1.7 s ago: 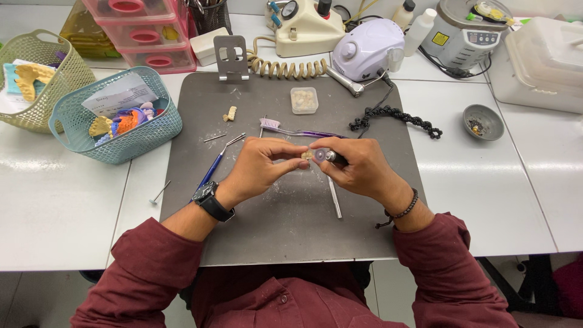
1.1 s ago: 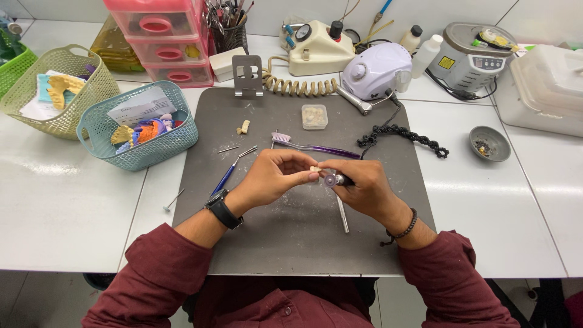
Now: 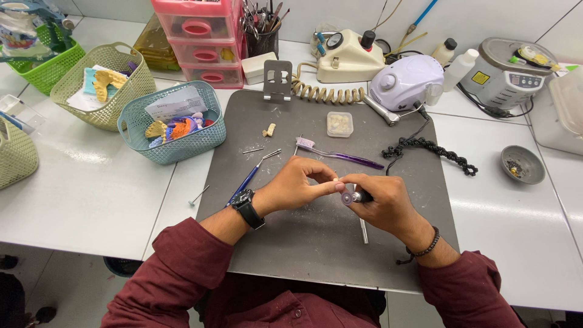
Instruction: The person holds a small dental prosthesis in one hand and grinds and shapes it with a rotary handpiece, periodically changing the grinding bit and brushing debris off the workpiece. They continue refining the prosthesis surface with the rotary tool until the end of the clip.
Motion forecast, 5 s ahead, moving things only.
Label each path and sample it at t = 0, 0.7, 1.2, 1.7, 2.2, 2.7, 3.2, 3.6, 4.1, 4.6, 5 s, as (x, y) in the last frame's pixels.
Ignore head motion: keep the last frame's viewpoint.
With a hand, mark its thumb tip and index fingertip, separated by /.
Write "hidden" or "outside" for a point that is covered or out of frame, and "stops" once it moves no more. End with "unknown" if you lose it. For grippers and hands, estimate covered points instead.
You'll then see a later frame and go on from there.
small ivory dental prosthesis: (336, 180) (342, 177) (346, 174) (335, 188) (329, 186) (332, 182) (337, 181) (336, 181) (333, 176) (340, 191) (341, 195)
black rotary handpiece with grinding disc: (361, 196) (363, 192) (368, 190) (354, 201) (349, 198) (353, 195) (359, 196) (359, 194) (366, 186) (365, 194) (365, 196)
small clear square plastic box: (340, 124) (340, 124) (342, 127) (327, 123) (67, 217) (79, 220) (79, 220) hidden hidden hidden hidden
left hand: (340, 188)/(337, 185) (337, 170)/(335, 170) (348, 139)/(346, 127) (331, 137)/(333, 116) (73, 229)/(53, 215) (253, 202)/(249, 178) (334, 190)/(339, 175) (333, 186)/(338, 176) (331, 184)/(334, 176) (334, 197)/(340, 188) (337, 203)/(341, 193)
right hand: (341, 195)/(342, 179) (343, 187)/(345, 175) (345, 184)/(349, 172) (337, 198)/(338, 188) (331, 195)/(333, 187) (334, 192)/(336, 181) (340, 194)/(344, 178) (339, 191)/(342, 176) (351, 187)/(350, 172) (334, 211)/(368, 199) (334, 211)/(369, 201)

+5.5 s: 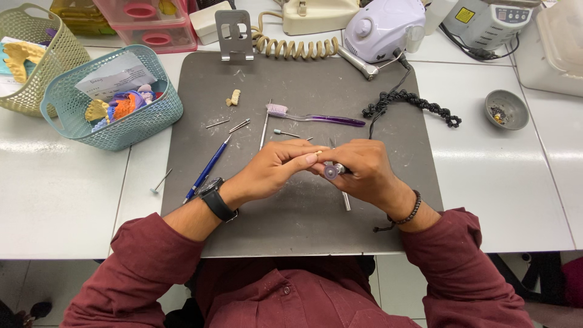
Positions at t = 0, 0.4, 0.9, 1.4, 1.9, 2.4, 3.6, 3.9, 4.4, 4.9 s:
black rotary handpiece with grinding disc: (341, 169) (345, 164) (350, 158) (346, 152) (343, 156) stops
left hand: (314, 156)/(331, 152) (309, 151)/(315, 159) (312, 157)/(318, 141) (313, 162)/(320, 149) (313, 167)/(319, 155) stops
right hand: (313, 168)/(317, 158) (319, 163)/(316, 146) (320, 158)/(321, 141) (312, 172)/(356, 160) (312, 176)/(353, 165) stops

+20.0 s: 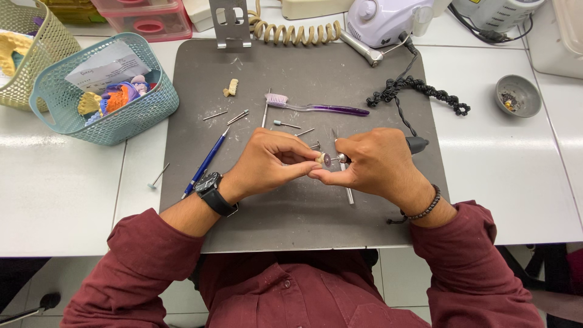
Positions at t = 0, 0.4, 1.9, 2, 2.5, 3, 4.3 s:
small ivory dental prosthesis: (320, 159) (320, 159) (321, 148) (321, 145) (322, 151) (322, 158) (317, 151)
black rotary handpiece with grinding disc: (344, 159) (344, 157) (357, 158) (361, 157) (352, 152) (346, 157) (353, 154)
left hand: (314, 165)/(317, 156) (314, 165)/(318, 157) (310, 156)/(318, 145) (311, 152)/(317, 139) (314, 159)/(320, 147) (316, 165)/(319, 156) (310, 156)/(315, 147)
right hand: (313, 178)/(357, 164) (314, 177)/(357, 161) (319, 175)/(357, 161) (320, 171)/(358, 158) (315, 172)/(361, 159) (314, 172)/(358, 163) (322, 167)/(340, 151)

